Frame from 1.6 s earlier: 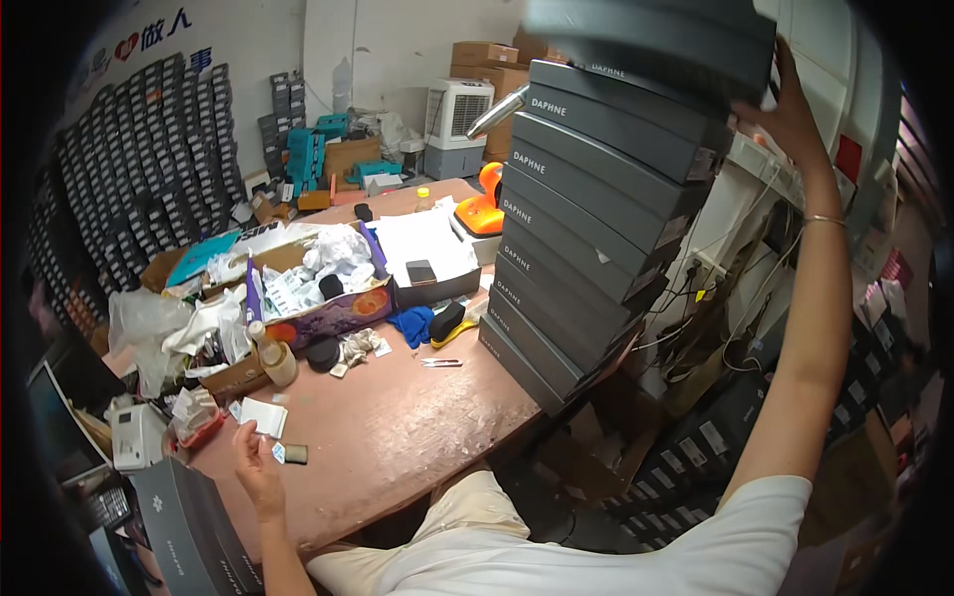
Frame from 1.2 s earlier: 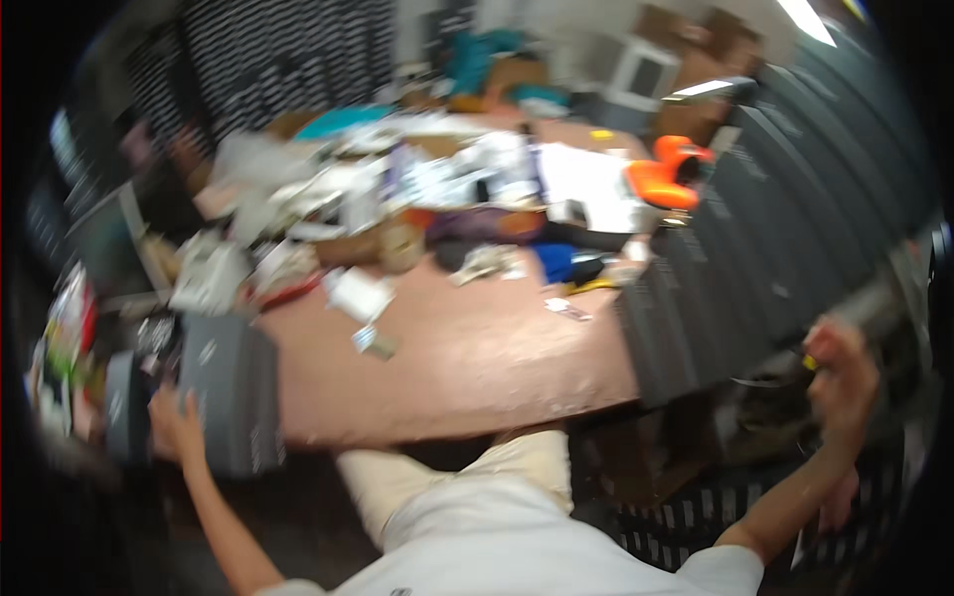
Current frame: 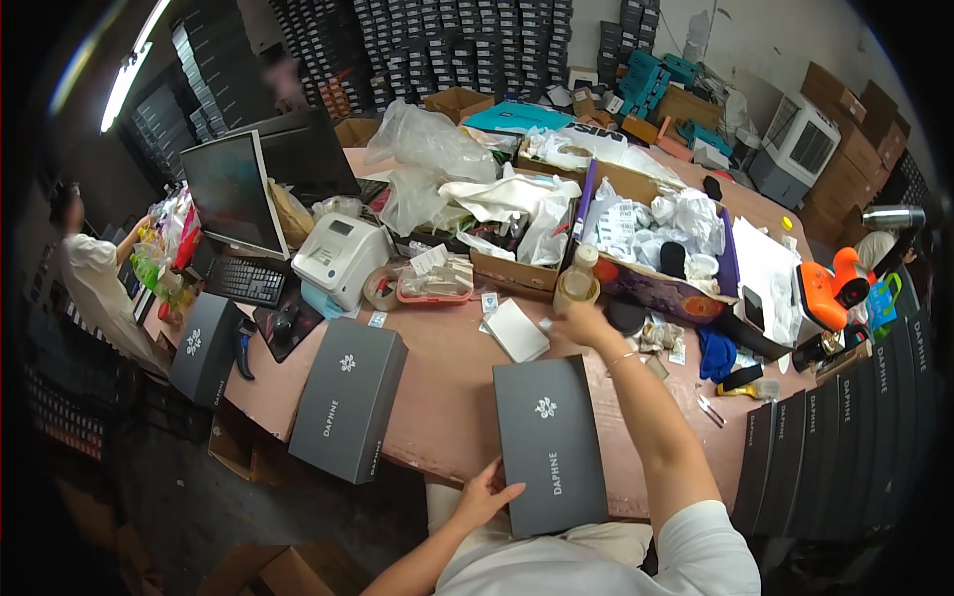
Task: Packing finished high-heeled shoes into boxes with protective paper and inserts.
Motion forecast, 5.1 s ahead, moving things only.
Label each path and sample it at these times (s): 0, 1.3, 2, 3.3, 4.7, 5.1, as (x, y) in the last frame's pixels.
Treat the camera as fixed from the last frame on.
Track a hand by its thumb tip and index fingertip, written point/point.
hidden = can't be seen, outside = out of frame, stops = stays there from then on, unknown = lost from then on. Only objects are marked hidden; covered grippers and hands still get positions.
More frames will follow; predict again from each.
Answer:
stack of white cards: (516, 331) hidden hidden hidden (577, 211) (592, 190)
left hand: (523, 485)/(508, 454) (454, 423)/(444, 409) stops
right hand: (553, 338)/(562, 325) (588, 200)/(590, 204) (577, 204)/(581, 202) (582, 206)/(591, 204) (586, 201)/(589, 195) (608, 176)/(601, 164)

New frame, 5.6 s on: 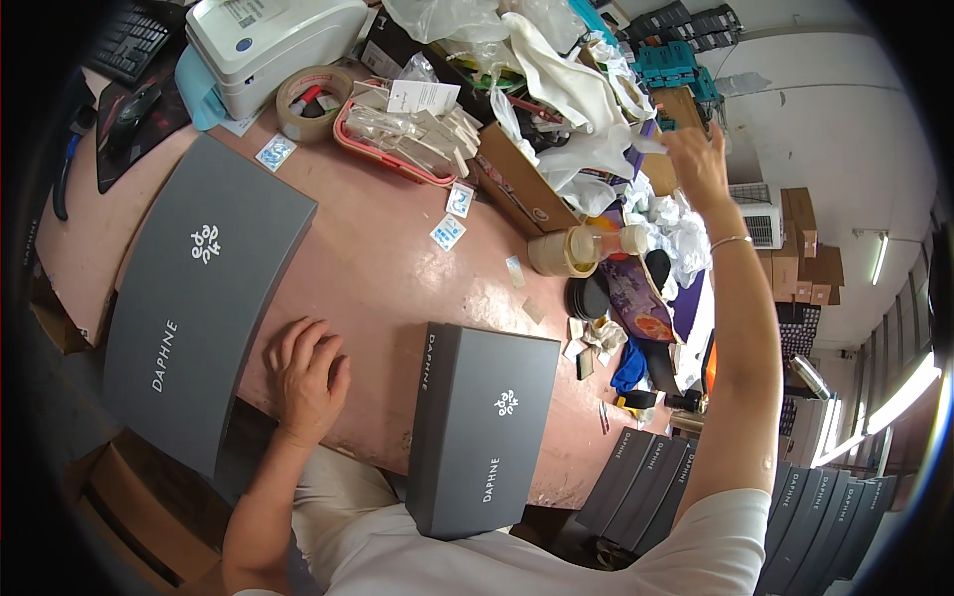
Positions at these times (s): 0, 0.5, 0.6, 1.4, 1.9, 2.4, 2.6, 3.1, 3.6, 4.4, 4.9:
grey shoebox base: (474, 432) (474, 432) (474, 432) (474, 432) (474, 432) (474, 432) (487, 440) (584, 506) stops
grey shoebox lid: (496, 432) (496, 432) (496, 432) (496, 432) (496, 432) (496, 432) (497, 440) (580, 514) (549, 568) stops
white foam packing sheet: hidden hidden hidden hidden hidden hidden hidden (562, 480) (569, 451) (496, 447) (496, 447)
desiccant packets and paper tag: hidden hidden hidden hidden hidden hidden hidden (638, 462) (638, 462) (593, 528) (569, 579)
pink glitter high-heeled shoe: hidden hidden hidden hidden hidden hidden hidden hidden hidden (538, 417) (516, 432)
white fabric shoe bag: hidden hidden hidden hidden hidden hidden hidden hidden (544, 484) (544, 484) (527, 445)
right hand: (674, 149)/(665, 143) (668, 168)/(657, 163) (651, 161)/(642, 159) (619, 173)/(614, 152) (621, 172)/(620, 169) (563, 402)/(564, 385) (510, 467)/(497, 462) (467, 554)/(467, 511) (470, 503)/(469, 490) (504, 447)/(511, 434) (484, 448)/(489, 434)

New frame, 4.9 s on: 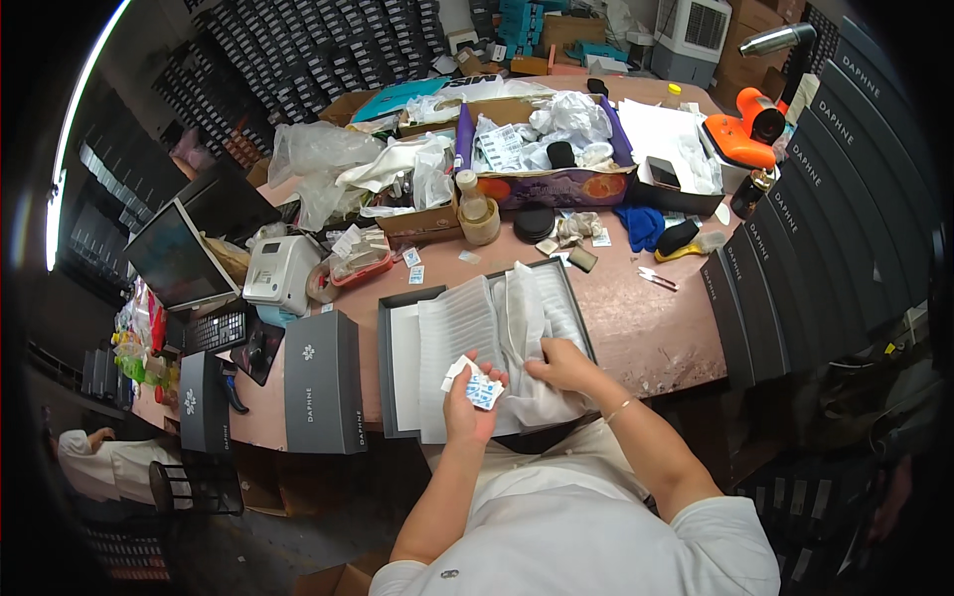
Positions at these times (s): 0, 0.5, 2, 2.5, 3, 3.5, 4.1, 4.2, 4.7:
white foam packing sheet: (456, 340) (499, 346) (544, 331) (544, 347) stops
desiccant packets and paper tag: (477, 386) (549, 352) (544, 405) (544, 405) (544, 405) (544, 405) (544, 405) (544, 405) hidden
pink glitter high-heeled shoe: hidden hidden (550, 338) (550, 338) (544, 321) (473, 337) (568, 323) (599, 316) (594, 304)
white fabric shoe bag: hidden hidden (550, 338) (550, 338) (535, 311) (440, 311) (495, 260) (484, 251) (558, 324)
pink glitter high-heeled shoe: (531, 340) (652, 308) (656, 328) stops
white fabric shoe bag: (531, 340) (652, 308) (658, 329) stops
left hand: (469, 366)/(475, 352) (545, 355)/(544, 346) (498, 369)/(498, 354) (498, 361)/(493, 339) (546, 355)/(542, 329) (472, 321)/(482, 310) (387, 226)/(408, 212) (340, 219)/(364, 205) (538, 349)/(540, 339)
right hand: (528, 369)/(536, 359) (602, 338)/(609, 319) (587, 318)/(592, 296) (585, 321)/(590, 308) (564, 307)/(544, 264) (551, 379)/(538, 340) (611, 371)/(598, 341) (637, 352)/(627, 329) (648, 356)/(650, 329)

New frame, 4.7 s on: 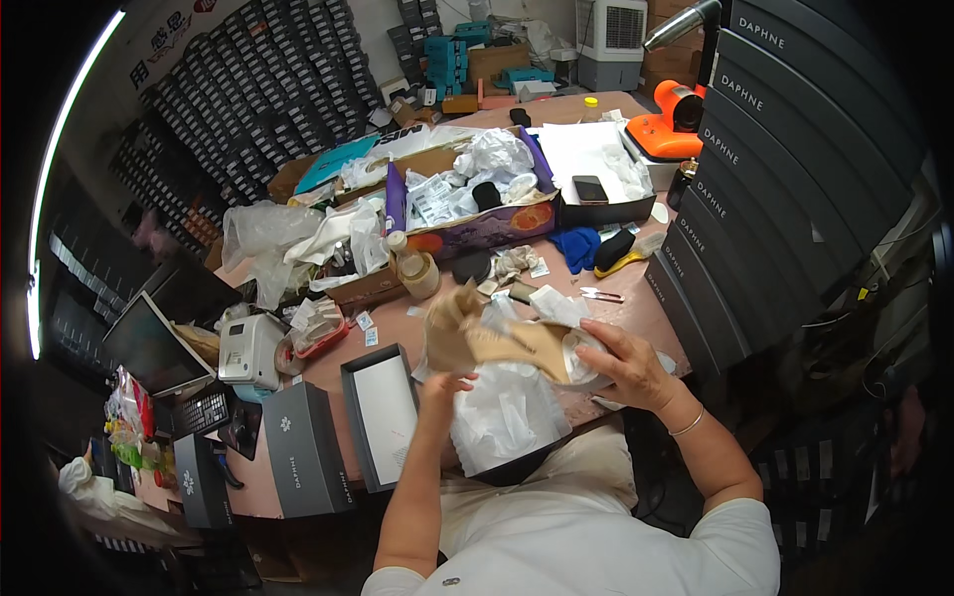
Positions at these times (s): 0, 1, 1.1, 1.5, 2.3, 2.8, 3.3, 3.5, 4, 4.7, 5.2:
pink glitter high-heeled shoe: (514, 343) (466, 443) (467, 442) (464, 444) (464, 455) (439, 436) (451, 458) (451, 460) (438, 453) (439, 472) (451, 464)
white toe insert: (578, 358) (457, 411) (458, 415) (461, 432) (453, 418) (468, 350) (468, 350) (468, 350) (468, 350) (476, 342) (425, 440)
left hand: (483, 390)/(488, 379) (488, 452)/(480, 427) (489, 452)/(475, 428) (485, 462)/(462, 428) (464, 457)/(467, 444) (432, 441)/(447, 429) (391, 421)/(420, 404) (389, 402)/(413, 397) (381, 422)/(410, 408) (404, 454)/(436, 440) (434, 454)/(453, 441)
right hand: (589, 376)/(579, 353) (461, 445)/(455, 402) (453, 450)/(450, 404) (461, 459)/(464, 428) (465, 439)/(456, 429) (470, 426)/(458, 399) (401, 466)/(413, 434) (397, 456)/(400, 423) (404, 482)/(411, 447) (489, 346)/(489, 325) (454, 449)/(446, 436)

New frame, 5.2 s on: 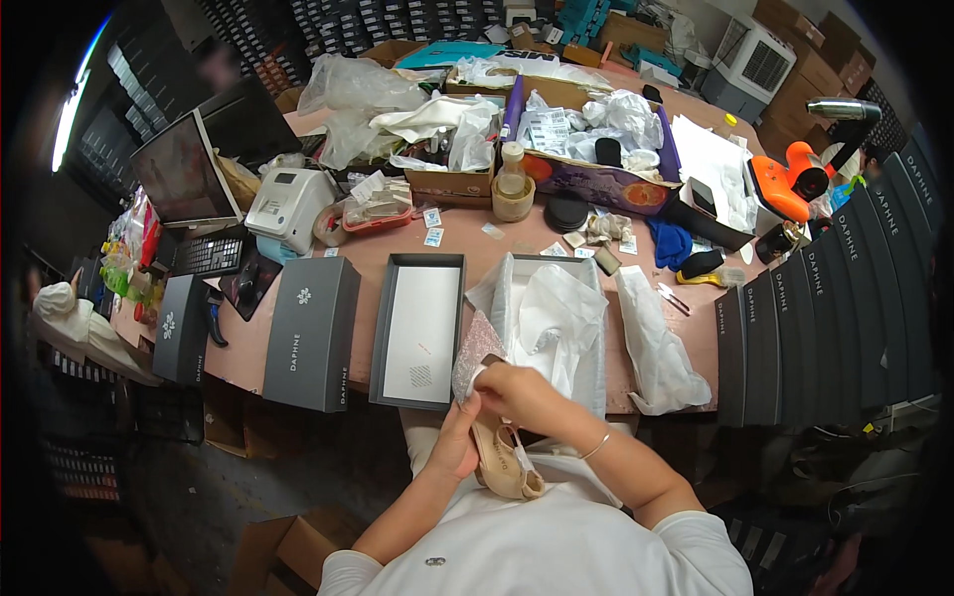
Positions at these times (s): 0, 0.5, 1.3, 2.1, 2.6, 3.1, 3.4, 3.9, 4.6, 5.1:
pink glitter high-heeled shoe: (490, 410) (499, 388) (484, 383) (428, 327) (448, 354) (542, 499) (542, 503) (543, 503) (543, 501) (530, 494)
pink glitter high-heeled shoe: (657, 346) (657, 346) (657, 346) (677, 319) (545, 359) stops
white fabric shoe bag: (657, 346) (657, 346) (657, 346) (677, 319) (545, 359) stops
white toe insert: (480, 375) (491, 370) (487, 346) (422, 304) (430, 334) hidden hidden hidden hidden hidden
left hand: (469, 390)/(489, 381) (469, 364)/(497, 359) (459, 359)/(494, 369) (426, 329)/(426, 317) (440, 367)/(424, 342) (518, 502)/(505, 482) (539, 503)/(514, 490) (537, 505)/(509, 496) (538, 502)/(515, 491) (544, 491)/(514, 485)
right hand: (490, 391)/(489, 375) (518, 378)/(507, 343) (517, 361)/(530, 291) (663, 350)/(658, 346) (480, 396)/(481, 366) (544, 498)/(545, 488) (549, 503)/(557, 490) (546, 498)/(554, 491) (575, 502)/(560, 483) (574, 477)/(556, 480)

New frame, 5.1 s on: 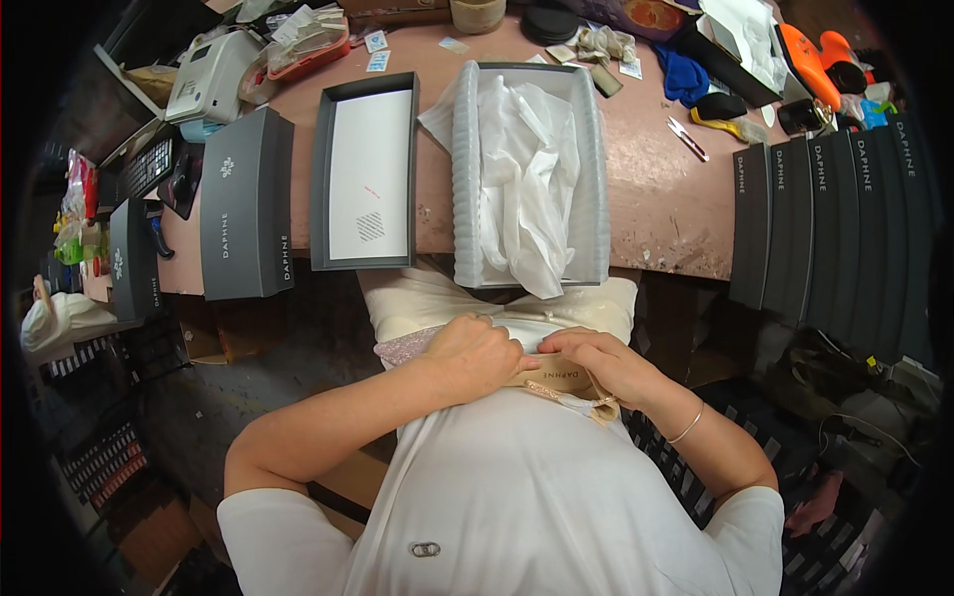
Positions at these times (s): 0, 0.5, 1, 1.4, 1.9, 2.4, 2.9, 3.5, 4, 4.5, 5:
pink glitter high-heeled shoe: (514, 368) (516, 372) (447, 266) (439, 211) (334, 146) stops
pink glitter high-heeled shoe: (526, 198) (526, 198) (526, 198) (526, 198) (526, 187) (557, 144) (469, 132) (606, 133) (654, 90) (512, 260) (472, 255)
white fabric shoe bag: (526, 198) (526, 198) (526, 198) (526, 198) (526, 187) (557, 143) (441, 185) (500, 147) (590, 120) (553, 115) (553, 115)
white toe insert: hidden hidden (403, 235) (424, 148) (366, 88) hidden hidden hidden hidden hidden hidden
left hand: (531, 369)/(493, 360) (536, 377)/(503, 360) (307, 286)/(277, 220) (427, 280)/(389, 220) (339, 167)/(340, 145) (472, 231)/(492, 202) (374, 210)/(409, 193) (362, 151)/(399, 136) (516, 200)/(528, 170) (505, 254)/(535, 247) (483, 285)/(491, 248)
right hand: (568, 353)/(545, 354) (574, 370)/(546, 355) (544, 314)/(506, 283) (471, 309)/(456, 252) (518, 234)/(540, 172) (549, 257)/(546, 190) (434, 301)/(415, 254) (651, 179)/(674, 123) (690, 148)/(699, 142) (585, 201)/(579, 128) (457, 231)/(466, 174)

